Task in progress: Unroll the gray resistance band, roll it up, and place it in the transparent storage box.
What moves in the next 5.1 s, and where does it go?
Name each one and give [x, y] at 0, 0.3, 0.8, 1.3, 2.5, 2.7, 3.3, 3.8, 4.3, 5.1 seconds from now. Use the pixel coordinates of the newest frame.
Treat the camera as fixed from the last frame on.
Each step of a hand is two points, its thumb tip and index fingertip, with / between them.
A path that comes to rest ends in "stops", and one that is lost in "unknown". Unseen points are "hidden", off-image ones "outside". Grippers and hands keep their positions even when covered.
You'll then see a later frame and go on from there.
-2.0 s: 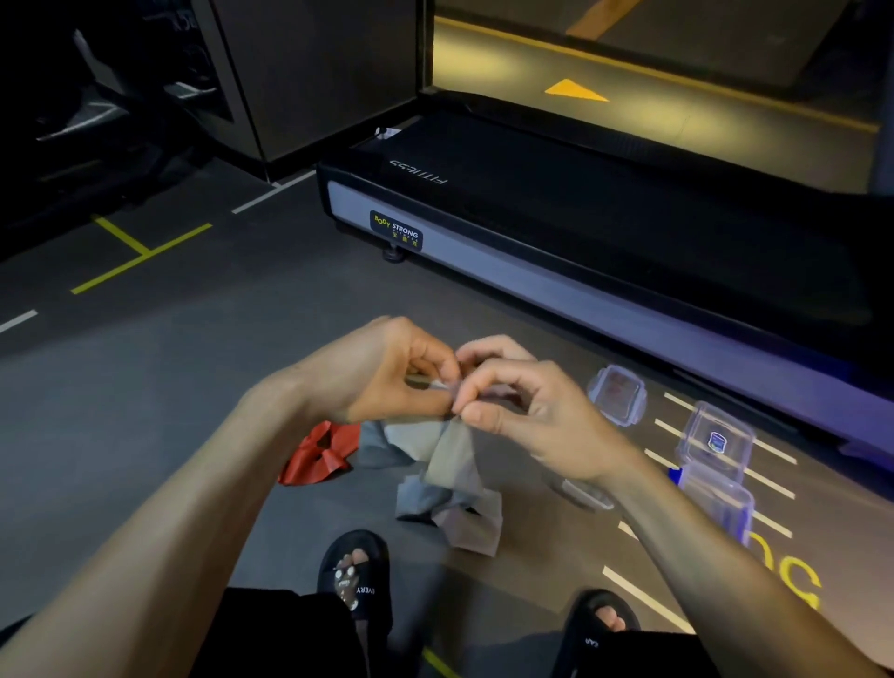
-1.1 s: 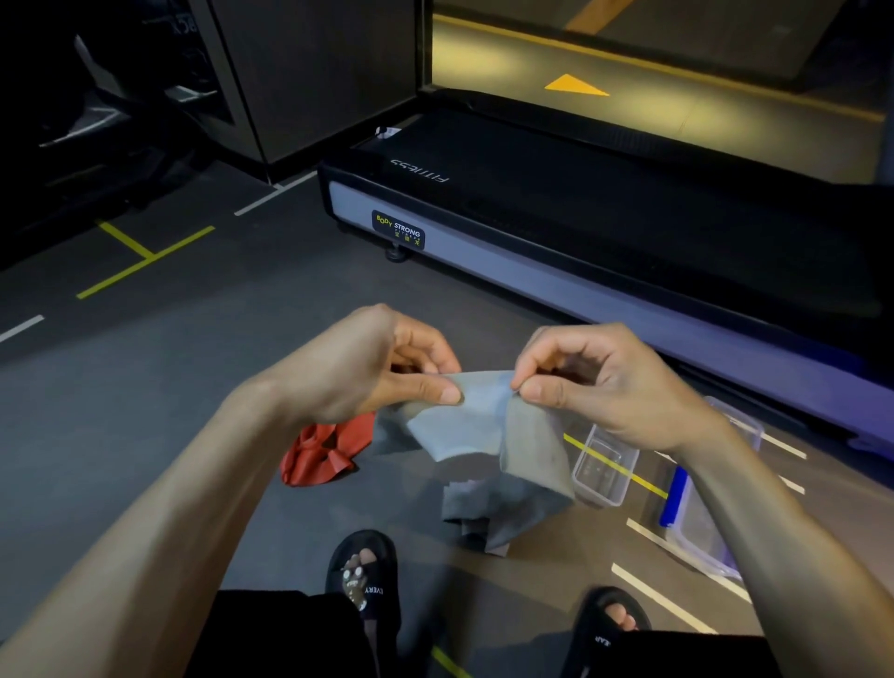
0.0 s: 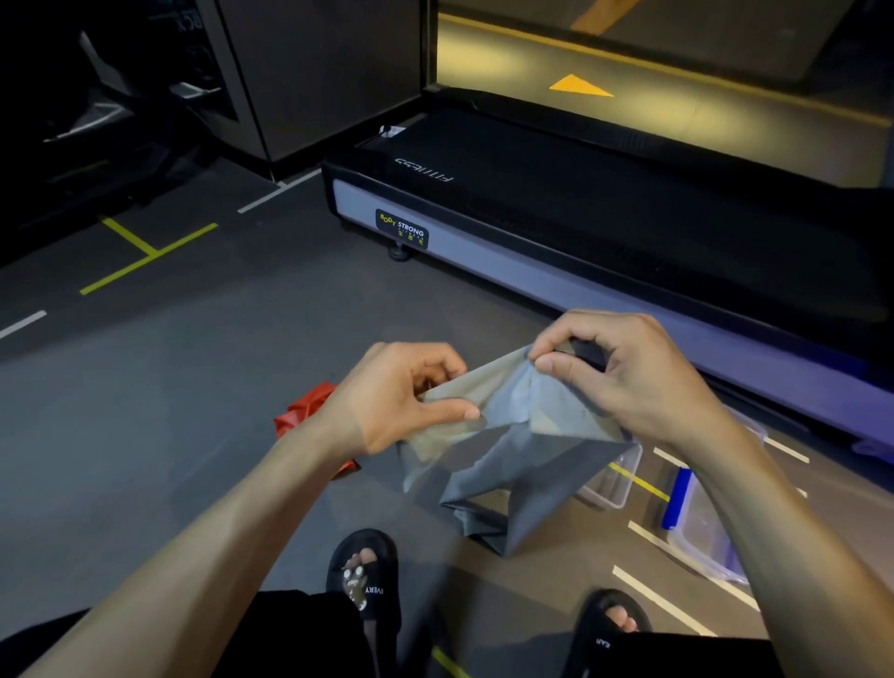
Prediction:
gray resistance band: [545, 440] [555, 440] [569, 440] [575, 443] [575, 440] [575, 440] [576, 440] [574, 440] [570, 444] [569, 451]
left hand: [481, 413]/[457, 398] [462, 396]/[421, 404] [447, 388]/[455, 361] [458, 379]/[485, 374] [446, 377]/[462, 367] [440, 374]/[461, 370] [440, 373]/[467, 364] [426, 376]/[472, 367] [430, 376]/[469, 376] [465, 393]/[494, 396]
right hand: [538, 361]/[536, 359] [547, 352]/[544, 351] [558, 353]/[558, 354] [567, 353]/[568, 354] [568, 355]/[567, 355] [567, 355]/[567, 356] [565, 356]/[565, 356] [567, 355]/[566, 357] [561, 361]/[561, 361] [564, 364]/[562, 365]

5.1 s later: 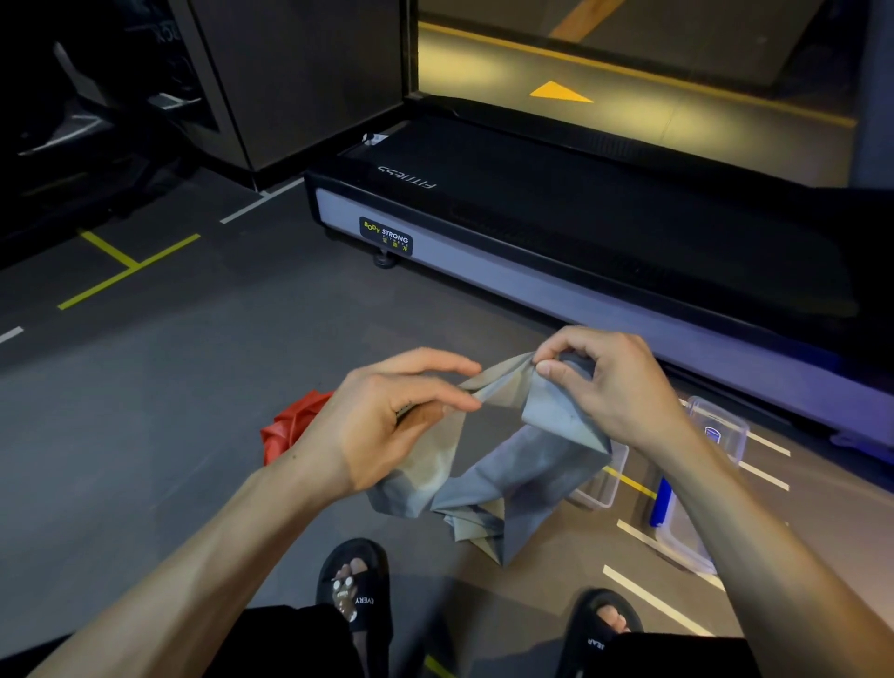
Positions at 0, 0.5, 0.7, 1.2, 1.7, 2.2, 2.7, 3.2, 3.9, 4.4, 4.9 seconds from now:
gray resistance band: [548, 453] [546, 452] [548, 451] [544, 448] [529, 447] [529, 445] [507, 449] [510, 451] [516, 441] [525, 424] [561, 417]
left hand: [444, 399]/[472, 401] [434, 396]/[457, 404] [441, 412]/[464, 419] [439, 406]/[459, 371] [434, 424]/[444, 419] [426, 414]/[433, 403] [380, 391]/[408, 381] [384, 365]/[407, 378] [426, 423]/[427, 401] [427, 427]/[441, 417] [433, 439]/[447, 424]
right hand: [541, 367]/[540, 368] [540, 368]/[538, 372] [541, 368]/[540, 370] [545, 362]/[543, 363] [531, 363]/[526, 364] [526, 367]/[523, 367] [496, 373]/[491, 376] [498, 373]/[492, 375] [509, 343]/[502, 345] [542, 320]/[536, 318] [583, 308]/[580, 302]

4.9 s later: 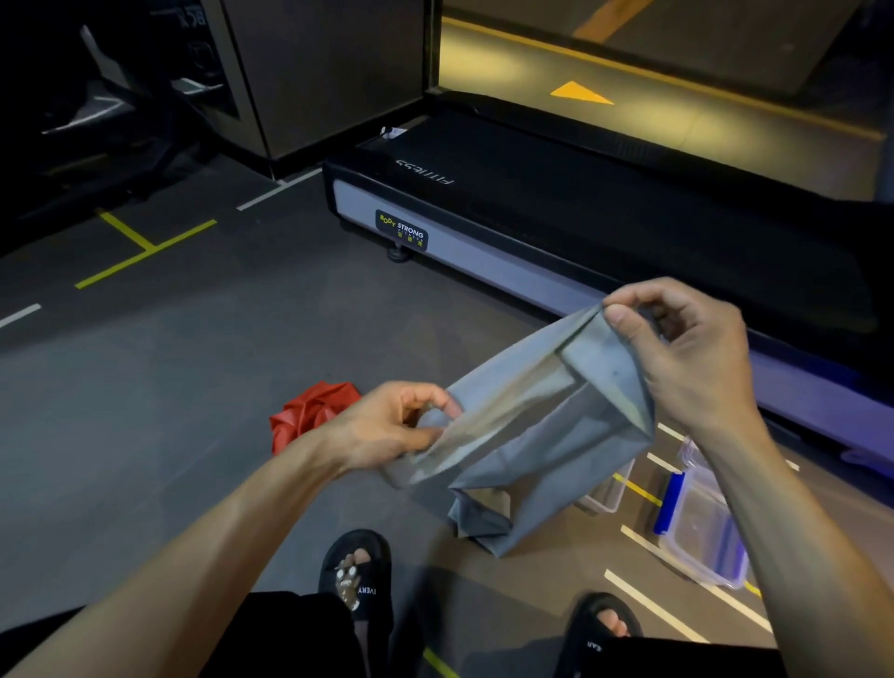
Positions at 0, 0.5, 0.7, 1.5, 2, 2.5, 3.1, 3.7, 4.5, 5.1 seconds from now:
gray resistance band: [580, 419] [595, 422] [611, 421] [625, 417] [632, 413] [633, 414] [565, 435] [460, 471] [520, 430] [470, 423]
left hand: [449, 434]/[463, 420] [458, 463]/[477, 427] [452, 445]/[464, 441] [437, 364]/[420, 396] [430, 350]/[429, 354] [430, 354]/[427, 355] [469, 383]/[459, 384] [489, 405]/[486, 397] [476, 351]/[461, 343] [504, 345]/[493, 335]
right hand: [608, 311]/[606, 304] [619, 321]/[615, 315] [632, 314]/[629, 307] [643, 334]/[636, 328] [641, 338]/[637, 329] [644, 336]/[639, 329] [606, 393]/[601, 395] [486, 429]/[484, 426] [538, 378]/[535, 379] [507, 375]/[503, 370]

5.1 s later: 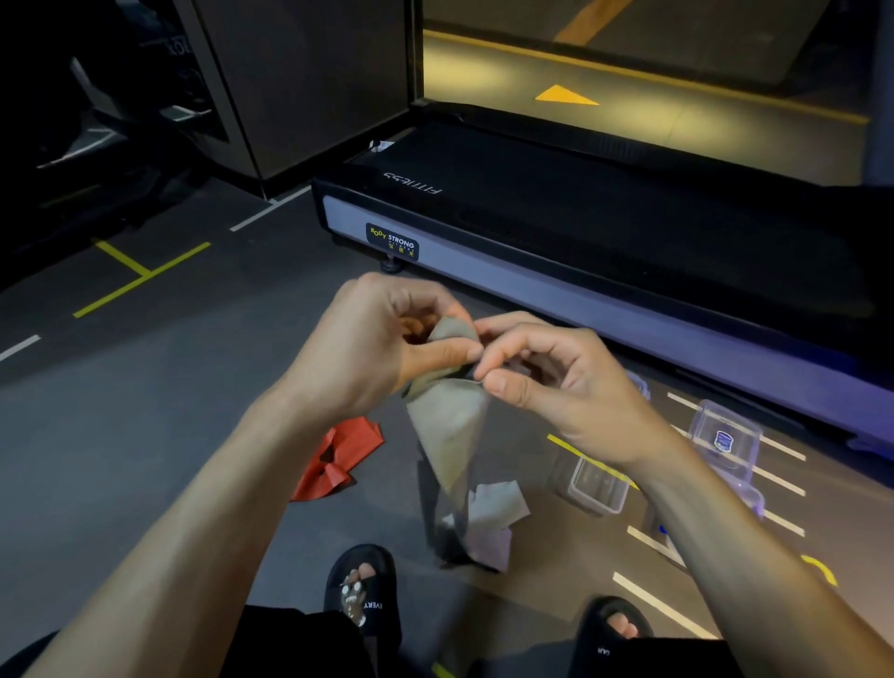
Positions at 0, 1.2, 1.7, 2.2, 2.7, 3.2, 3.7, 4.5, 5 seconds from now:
gray resistance band: [450, 433] [482, 416] [484, 414] [477, 418] [482, 418] [500, 407] [476, 431] stops
left hand: [479, 353]/[469, 344] [471, 322]/[470, 314] [470, 329]/[477, 320] [471, 323]/[466, 314] [477, 323]/[462, 288] [467, 336]/[464, 295] [491, 338]/[485, 278] [486, 336]/[498, 287] [482, 337]/[501, 293]
right hand: [485, 383]/[480, 379] [502, 354]/[497, 355] [508, 359]/[501, 358] [502, 371]/[498, 370] [509, 365]/[503, 364] [544, 351]/[538, 347] [497, 345]/[496, 320] [492, 350]/[504, 304] [486, 350]/[499, 326]

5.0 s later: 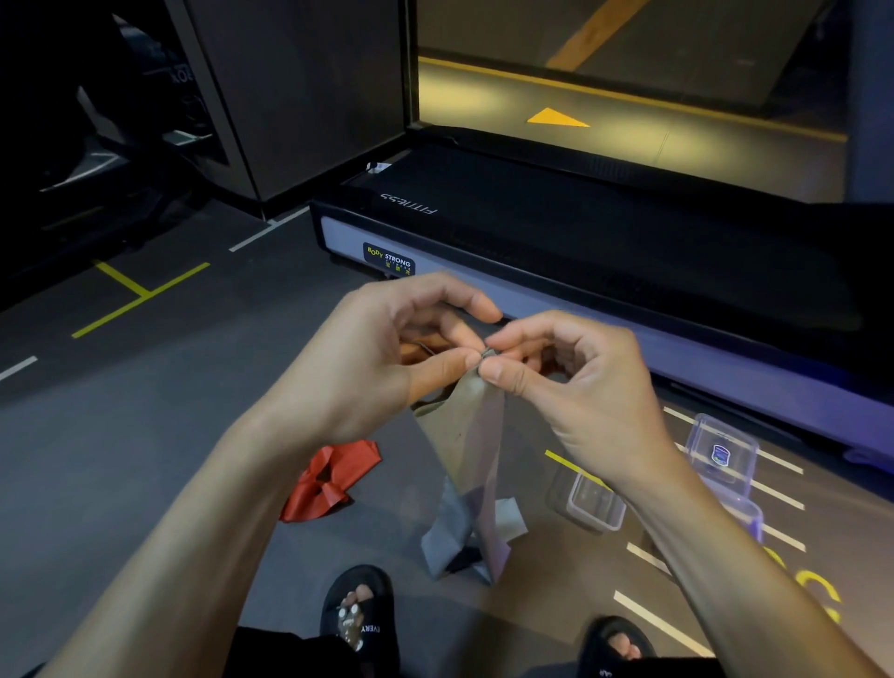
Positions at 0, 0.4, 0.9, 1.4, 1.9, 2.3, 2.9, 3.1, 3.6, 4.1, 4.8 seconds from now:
gray resistance band: [468, 447] [466, 450] [460, 345] hidden hidden hidden hidden hidden hidden hidden hidden
left hand: [472, 357]/[490, 315] [459, 349]/[483, 314] [491, 150]/[463, 27] unknown
right hand: [477, 370]/[488, 346] [480, 369]/[494, 364] [541, 75]/[561, 60] unknown

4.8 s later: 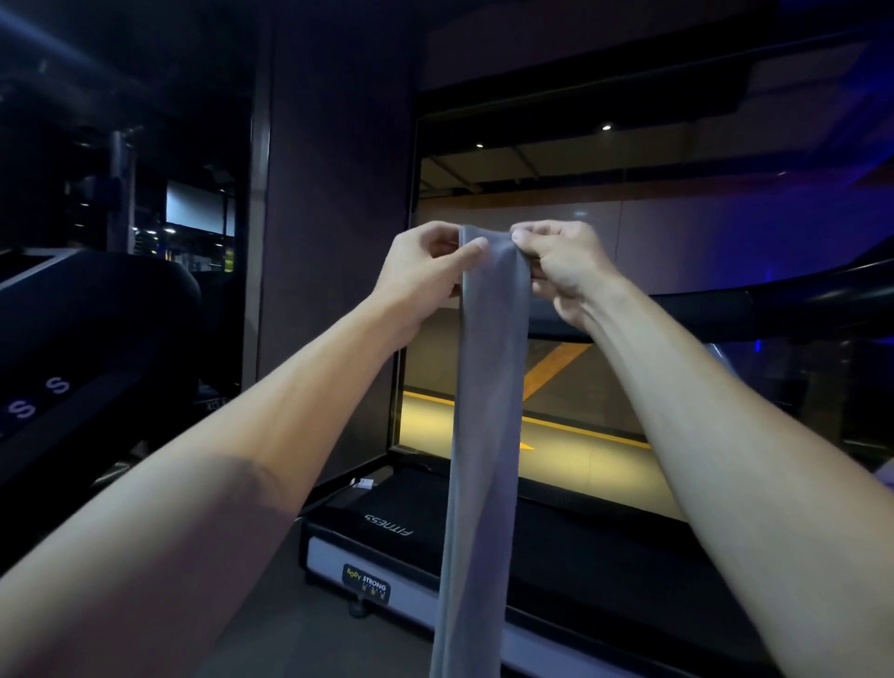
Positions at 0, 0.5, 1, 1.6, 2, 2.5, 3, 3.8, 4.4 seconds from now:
gray resistance band: [485, 454] [499, 443] [503, 447] [483, 483] [473, 547] [467, 581] [467, 584] [475, 546] [488, 548]
left hand: [485, 246]/[479, 246] [496, 338]/[497, 335] [496, 440]/[504, 429] [472, 463]/[480, 467] [451, 469]/[467, 462] [450, 461]/[465, 449] [454, 462]/[467, 454] [461, 485]/[465, 472] [486, 547]/[487, 536]
right hand: [515, 234]/[508, 234] [526, 194]/[520, 188] [535, 202]/[532, 193] [629, 256]/[610, 234] [563, 521]/[532, 475] [494, 526]/[485, 498] [494, 515]/[487, 487] [484, 448]/[464, 449] [496, 439]/[486, 443]

